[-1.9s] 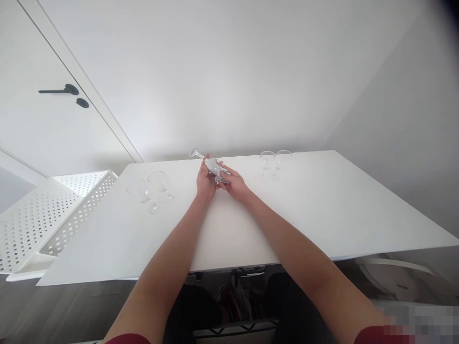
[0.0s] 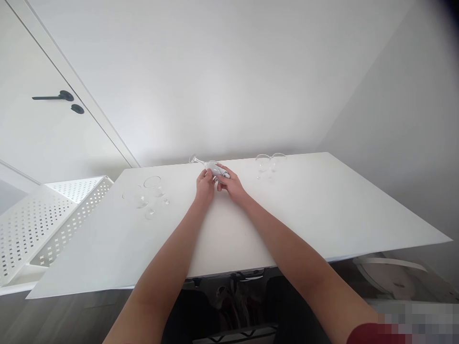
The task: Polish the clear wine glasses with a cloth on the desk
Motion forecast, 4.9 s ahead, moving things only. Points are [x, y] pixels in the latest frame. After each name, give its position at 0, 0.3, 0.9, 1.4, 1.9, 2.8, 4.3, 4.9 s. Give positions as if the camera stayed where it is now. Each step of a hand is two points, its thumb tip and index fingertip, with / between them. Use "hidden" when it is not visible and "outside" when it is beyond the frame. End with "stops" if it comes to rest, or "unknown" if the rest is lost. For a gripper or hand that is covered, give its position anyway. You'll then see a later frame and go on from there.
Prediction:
light grey polishing cloth: [219, 171] [220, 170] [218, 175] [221, 171] [224, 171] [228, 167] [225, 168] [226, 174]
left hand: [211, 166]/[215, 170] [214, 168]/[215, 167] [211, 166]/[213, 164] [208, 165]/[214, 163] [222, 172]/[218, 162] stops
right hand: [217, 177]/[215, 164] [218, 176]/[217, 163] [219, 179]/[214, 167] [223, 170]/[219, 169] [225, 169]/[223, 169] [241, 160]/[233, 163] [222, 167]/[223, 166] [230, 164]/[229, 162]

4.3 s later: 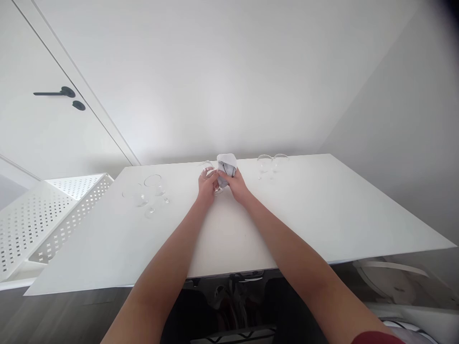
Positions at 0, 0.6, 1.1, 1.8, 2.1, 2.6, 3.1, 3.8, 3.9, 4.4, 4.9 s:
clear wine glass: [212, 174] [214, 174] [201, 171] [199, 172] [201, 170] [220, 172] [228, 175] [224, 175] [223, 175] [231, 177] [231, 179]
light grey polishing cloth: [227, 168] [227, 174] [219, 177] [223, 182] [221, 191] [228, 176] [231, 176] [230, 177] [227, 178] [237, 179] [234, 179]
left hand: [222, 172]/[214, 171] [223, 171]/[215, 172] [211, 169]/[205, 168] [210, 170]/[203, 174] [212, 169]/[206, 174] [219, 174]/[220, 168] [231, 181]/[231, 176] [223, 171]/[223, 171] [223, 171]/[222, 171] [227, 175]/[228, 181] [231, 185]/[227, 186]
right hand: [224, 167]/[224, 166] [232, 164]/[231, 162] [226, 168]/[222, 168] [234, 165]/[237, 173] [223, 171]/[225, 180] [237, 163]/[231, 168] [237, 161]/[233, 162] [237, 172]/[230, 159] [232, 172]/[228, 161] [239, 166]/[239, 171] [235, 163]/[234, 165]

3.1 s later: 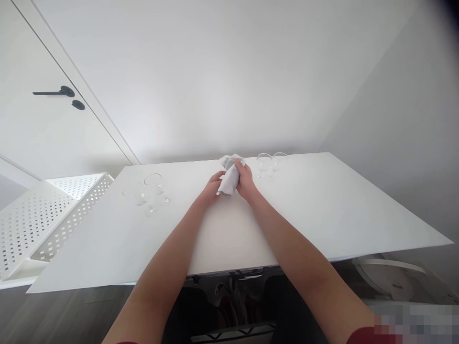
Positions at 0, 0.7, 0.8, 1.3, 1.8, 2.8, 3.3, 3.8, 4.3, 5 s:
light grey polishing cloth: [230, 175] [230, 175] [227, 177] [236, 178] [233, 178] [226, 173] [239, 168] [234, 168] [231, 174] [236, 171]
left hand: [231, 179]/[230, 174] [223, 169]/[223, 169] [222, 169]/[222, 170] [227, 174]/[228, 179] [230, 184]/[227, 184] [226, 186]/[225, 186] [232, 179]/[233, 179] [229, 182]/[231, 181] stops
right hand: [237, 159]/[232, 161] [237, 170]/[230, 158] [231, 171]/[228, 160] [239, 164]/[239, 169] [235, 161]/[234, 164] [229, 170]/[233, 162] [244, 158]/[237, 164] [239, 160]/[239, 162] stops

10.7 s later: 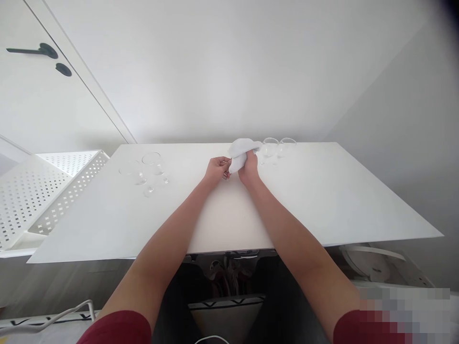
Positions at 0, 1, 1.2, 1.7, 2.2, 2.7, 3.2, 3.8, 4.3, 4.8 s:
clear wine glass: [234, 161] [218, 151] [217, 151] [215, 151] [215, 153] [215, 152] [214, 154] [210, 150] stops
light grey polishing cloth: [241, 152] [226, 164] [223, 166] [223, 166] [220, 167] [221, 166] [228, 157] [216, 165] stops
left hand: [235, 162]/[232, 166] [213, 145]/[221, 143] [217, 146]/[219, 143] [215, 145]/[220, 143] [215, 145]/[219, 143] [215, 145]/[218, 143] [207, 143]/[215, 144] stops
right hand: [247, 142]/[240, 149] [223, 161]/[220, 160] [221, 165]/[220, 163] [221, 163]/[221, 165] [216, 165]/[220, 168] [217, 165]/[218, 164] [231, 157]/[234, 153] [214, 158]/[219, 161] stops

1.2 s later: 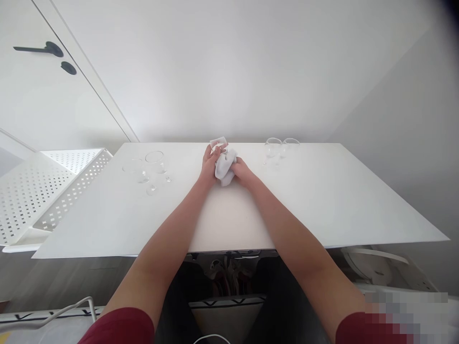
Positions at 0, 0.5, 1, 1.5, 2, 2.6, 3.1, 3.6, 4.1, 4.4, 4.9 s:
light grey polishing cloth: [225, 165] [226, 165] [223, 166] [223, 165] [231, 156] [218, 165] [221, 164] [219, 164] [223, 170] [223, 169] [219, 162]
left hand: [220, 145]/[222, 142] [218, 145]/[223, 142] [218, 144]/[222, 143] [218, 144]/[221, 143] [210, 142]/[218, 143] stops
right hand: [223, 164]/[222, 162] [224, 162]/[223, 164] [219, 165]/[223, 167] [220, 164]/[220, 164] [234, 157]/[237, 153] [217, 157]/[222, 160] [215, 158]/[225, 160] [215, 156]/[225, 161] [216, 153]/[221, 162] [217, 153]/[220, 162] [213, 158]/[225, 162]

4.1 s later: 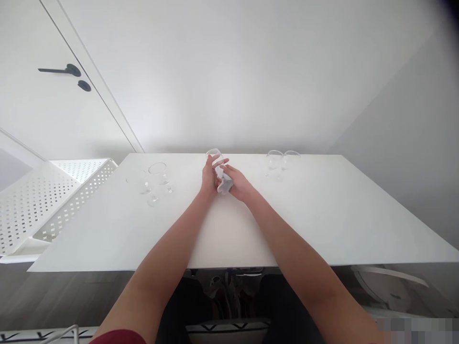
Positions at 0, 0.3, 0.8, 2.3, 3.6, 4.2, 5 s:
clear wine glass: [216, 161] [216, 161] [215, 161] [216, 159] [230, 166] [210, 161] [213, 160]
light grey polishing cloth: [224, 181] [224, 180] [220, 173] [221, 174] [237, 162] [222, 172] [219, 175]
left hand: [210, 153]/[220, 155] [208, 153]/[220, 156] [209, 153]/[218, 156] [210, 153]/[220, 155] [223, 158]/[227, 152] [198, 153]/[212, 152] [204, 153]/[217, 152]
right hand: [218, 164]/[223, 173] [219, 164]/[221, 172] [215, 169]/[226, 173] [217, 168]/[224, 169] [233, 156]/[231, 158] [221, 165]/[221, 174] [218, 168]/[227, 175]

